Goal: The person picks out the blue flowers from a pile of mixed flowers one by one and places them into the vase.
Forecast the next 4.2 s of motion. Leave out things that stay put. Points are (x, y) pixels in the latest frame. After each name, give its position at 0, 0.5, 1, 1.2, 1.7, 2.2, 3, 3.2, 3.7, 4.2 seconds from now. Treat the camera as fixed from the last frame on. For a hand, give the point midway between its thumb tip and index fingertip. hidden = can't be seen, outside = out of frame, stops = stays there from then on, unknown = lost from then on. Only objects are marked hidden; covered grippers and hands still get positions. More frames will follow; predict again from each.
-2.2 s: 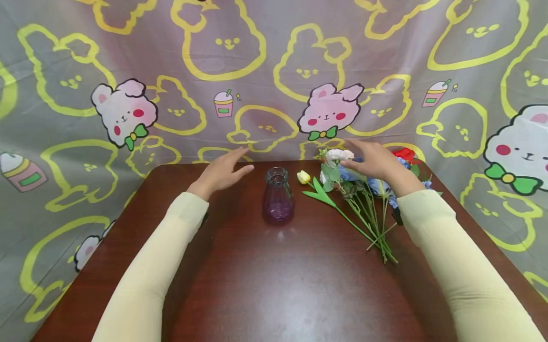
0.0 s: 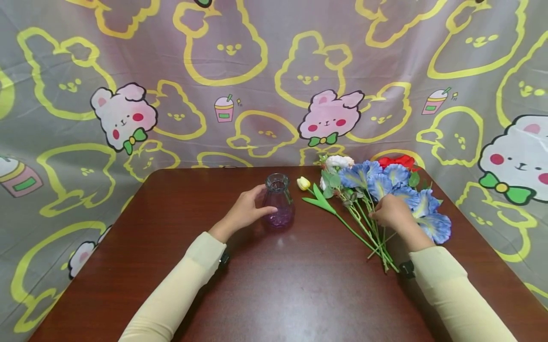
blue iris flower: (362, 175) (363, 172) (368, 160) (368, 151) (359, 127) (334, 119) (291, 121) (282, 121) (260, 131) (254, 137)
left hand: (274, 198) (274, 199) (274, 198) (274, 198) (274, 198) (274, 198) (268, 188) (265, 179) (272, 169) (266, 163)
right hand: (373, 220) (375, 218) (375, 207) (375, 198) (360, 181) (335, 178) (299, 182) (291, 182) (276, 188) (272, 191)

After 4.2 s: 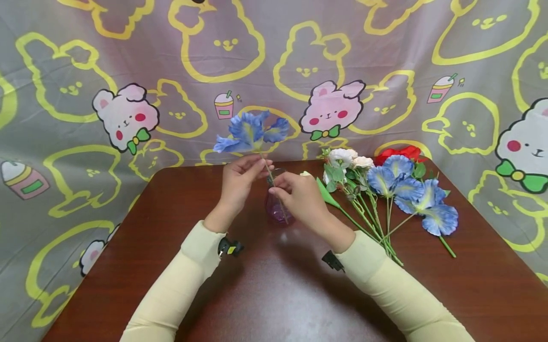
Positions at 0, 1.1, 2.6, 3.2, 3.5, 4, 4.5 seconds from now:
blue iris flower: (250, 133) (218, 102) (239, 132) (247, 142) (252, 145) (257, 150) (258, 150)
left hand: (265, 159) (239, 129) (256, 149) (263, 158) (266, 163) (271, 165) (272, 166)
right hand: (272, 187) (288, 184) (284, 192) stops

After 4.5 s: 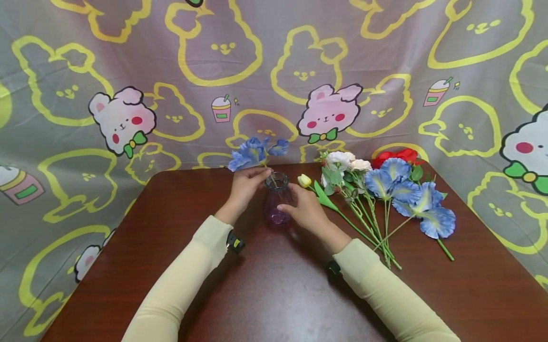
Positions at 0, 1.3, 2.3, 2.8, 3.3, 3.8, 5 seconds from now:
left hand: (269, 169) (268, 182) (273, 192) stops
right hand: (282, 195) (282, 195) (282, 195) (281, 195) (298, 191) (351, 190) (400, 227)

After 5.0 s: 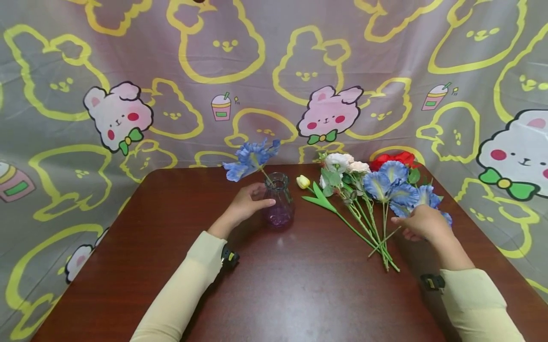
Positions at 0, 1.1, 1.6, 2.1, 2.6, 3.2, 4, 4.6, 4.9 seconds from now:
blue iris flower: (425, 203) (417, 197) (423, 190) (432, 169) (420, 139) (386, 118) (345, 124) (319, 135) (308, 143)
left hand: (272, 195) (270, 194) (270, 194) (270, 195) (271, 194) (271, 194) (268, 190) (270, 193) (280, 184)
right hand: (399, 229) (402, 230) (410, 222) (412, 203) (397, 180) (365, 167) (324, 172) (302, 181) (293, 189)

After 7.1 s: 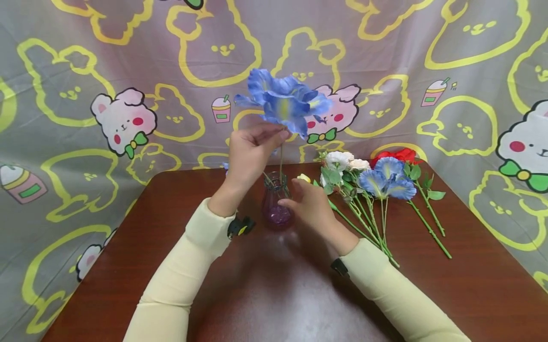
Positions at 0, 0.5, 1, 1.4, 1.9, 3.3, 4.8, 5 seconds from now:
blue iris flower: (285, 101) (288, 120) (292, 135) (293, 146) (289, 151) (289, 154) stops
left hand: (287, 132) (286, 144) (289, 155) (287, 162) (285, 166) (289, 172) (272, 191) (269, 190)

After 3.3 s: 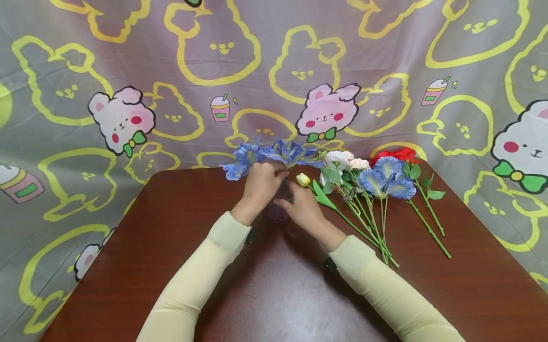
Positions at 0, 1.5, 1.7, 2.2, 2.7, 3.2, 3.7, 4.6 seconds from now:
left hand: (288, 171) (271, 191) (268, 189) (270, 186) (273, 189) stops
right hand: (278, 195) (278, 192) (278, 192) (277, 191) (278, 192) (279, 192) (309, 181) (378, 194)

